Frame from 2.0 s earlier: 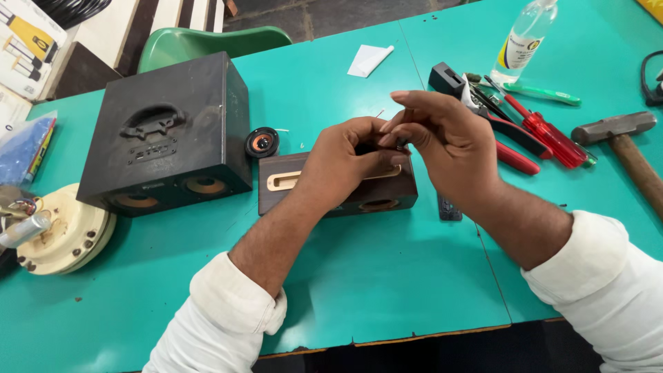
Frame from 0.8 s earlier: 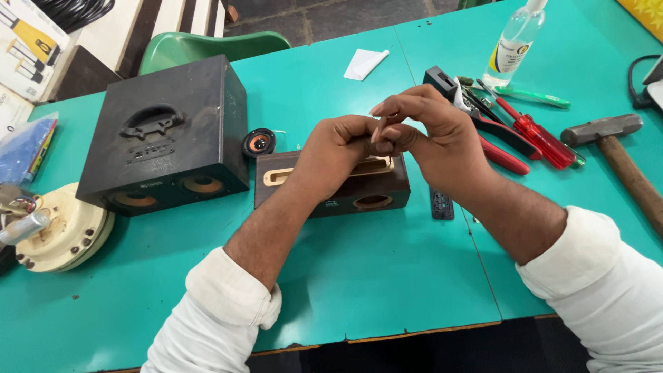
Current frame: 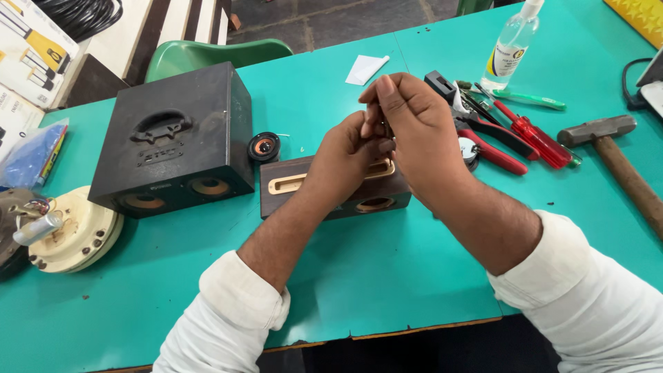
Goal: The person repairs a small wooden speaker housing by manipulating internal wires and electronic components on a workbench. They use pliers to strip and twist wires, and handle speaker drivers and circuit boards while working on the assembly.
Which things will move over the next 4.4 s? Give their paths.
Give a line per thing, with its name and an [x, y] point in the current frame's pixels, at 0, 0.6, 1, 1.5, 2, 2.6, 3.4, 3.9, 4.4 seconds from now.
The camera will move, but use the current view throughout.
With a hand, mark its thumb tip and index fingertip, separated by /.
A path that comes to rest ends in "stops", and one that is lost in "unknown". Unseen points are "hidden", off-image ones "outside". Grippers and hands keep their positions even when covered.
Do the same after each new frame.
copper precision screwdriver: [385, 126] [395, 136] [393, 160] [391, 163] [385, 144] [378, 118] [506, 133] stops
left hand: [382, 139]/[382, 139] [393, 150]/[383, 153] [383, 160]/[375, 126] [362, 137]/[359, 109] [355, 143]/[356, 110] [354, 139]/[357, 113] [358, 131]/[361, 117] [359, 130]/[361, 117] [386, 136]/[391, 110]
right hand: [387, 83]/[366, 103] [402, 92]/[383, 106] [421, 80]/[411, 122] [397, 80]/[408, 124] [382, 92]/[411, 125] [388, 103]/[359, 140] [506, 111]/[505, 109] [510, 121]/[512, 111] [411, 116]/[405, 100]

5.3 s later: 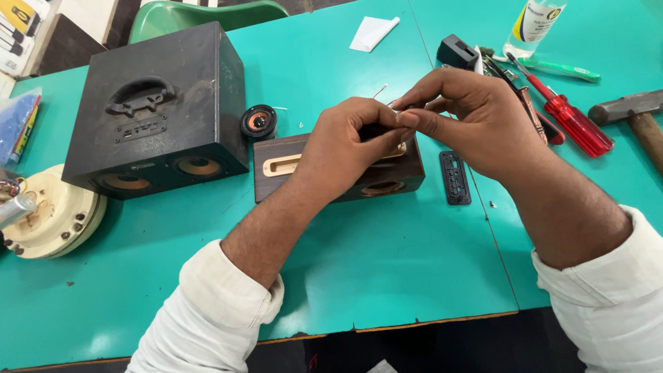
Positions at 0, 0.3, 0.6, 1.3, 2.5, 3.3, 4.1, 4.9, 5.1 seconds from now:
red and black pliers: [549, 128] [549, 128] [549, 128] [549, 128] [483, 100] [485, 89] [482, 67] stops
right hand: [409, 118]/[404, 106] [402, 126]/[401, 106] [398, 122]/[407, 109] [399, 109]/[392, 110] [490, 81]/[493, 74] [489, 110]/[508, 105] [489, 69]/[499, 84] [471, 78]/[468, 71] [471, 97]/[488, 86]

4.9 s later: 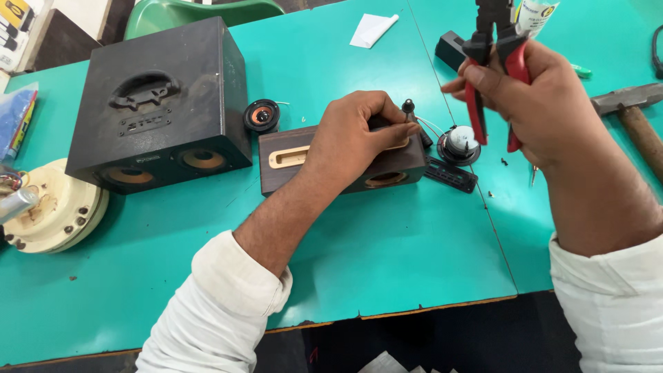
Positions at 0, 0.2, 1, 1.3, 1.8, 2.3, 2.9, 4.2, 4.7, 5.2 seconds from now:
red and black pliers: [493, 54] [493, 57] [471, 79] [464, 93] [464, 89] [465, 89] [467, 91] [456, 81] [442, 72] [453, 68]
left hand: [415, 129]/[399, 129] [414, 131]/[399, 131] [416, 131]/[400, 130] [418, 132]/[399, 129] [417, 130]/[401, 131] [416, 130]/[402, 131] [416, 133]/[398, 130] [417, 137]/[404, 131] [410, 125]/[414, 124] [401, 117]/[403, 121]
right hand: [475, 69]/[471, 63] [475, 88]/[491, 77] [492, 95]/[504, 81] [496, 95]/[507, 93] [499, 82]/[513, 93] [504, 76]/[513, 86] [516, 84]/[512, 82] [497, 67]/[461, 39] [467, 57]/[434, 30] [489, 55]/[458, 22]

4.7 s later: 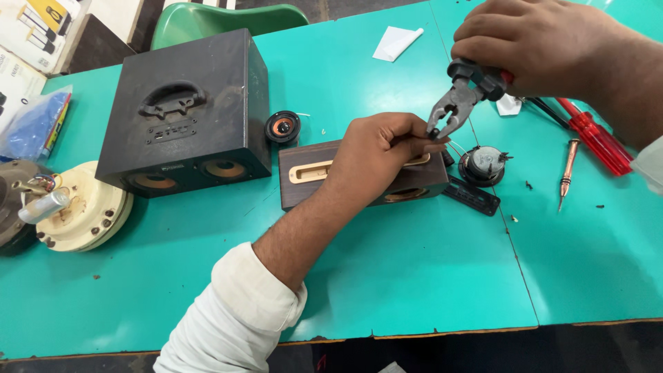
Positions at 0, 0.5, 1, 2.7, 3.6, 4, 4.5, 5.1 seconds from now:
red and black pliers: [466, 91] [479, 89] [485, 103] [436, 74] [442, 34] [524, 93] [511, 96] [488, 107]
small black-handled screwdriver: [434, 133] [428, 121] [429, 123] [431, 128] [427, 125] [425, 127] [428, 126] [434, 124]
left hand: [432, 144]/[436, 143] [423, 136]/[425, 140] stops
right hand: [492, 76]/[460, 50] [516, 76]/[485, 44] [549, 91]/[527, 56] [450, 43]/[424, 31] [488, 53]/[473, 20] [550, 81]/[538, 46] [560, 103]/[541, 61] [544, 92]/[529, 76]

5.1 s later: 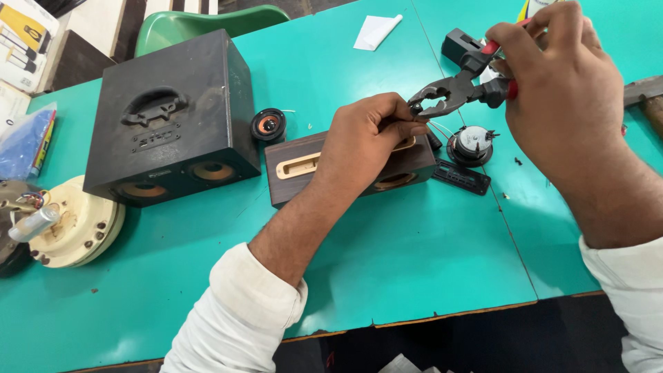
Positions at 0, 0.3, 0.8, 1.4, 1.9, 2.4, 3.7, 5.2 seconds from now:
red and black pliers: [468, 87] [467, 87] [485, 90] [484, 107] [475, 57] [473, 56] [452, 30] [435, 48]
left hand: [413, 125]/[408, 128] [414, 126]/[405, 130] [416, 124]/[408, 127] [413, 126]/[411, 129] [417, 125]/[424, 113] [411, 118]/[418, 118] [412, 115]/[422, 111] [409, 116]/[416, 118]
right hand: [522, 68]/[505, 52] [532, 62]/[518, 43] [530, 117]/[542, 58] [542, 140]/[559, 85] [521, 44]/[499, 22] [534, 53]/[508, 7] [482, 37]/[475, 23] [427, 5]/[432, 13]

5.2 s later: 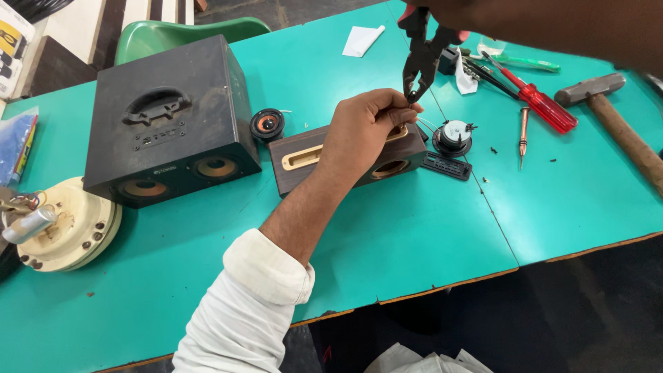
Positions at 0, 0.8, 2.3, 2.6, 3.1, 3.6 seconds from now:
red and black pliers: [425, 50] [409, 52] [438, 37] [428, 30] [435, 20] [435, 18]
left hand: [405, 110]/[411, 111] [434, 56]/[433, 47] [415, 36]/[448, 30] [407, 32]/[436, 36] [419, 36]/outside [432, 32]/outside
right hand: [419, 12]/[422, 20] [427, 43]/[429, 34] [462, 18]/[445, 18] [475, 4]/[447, 9] outside outside

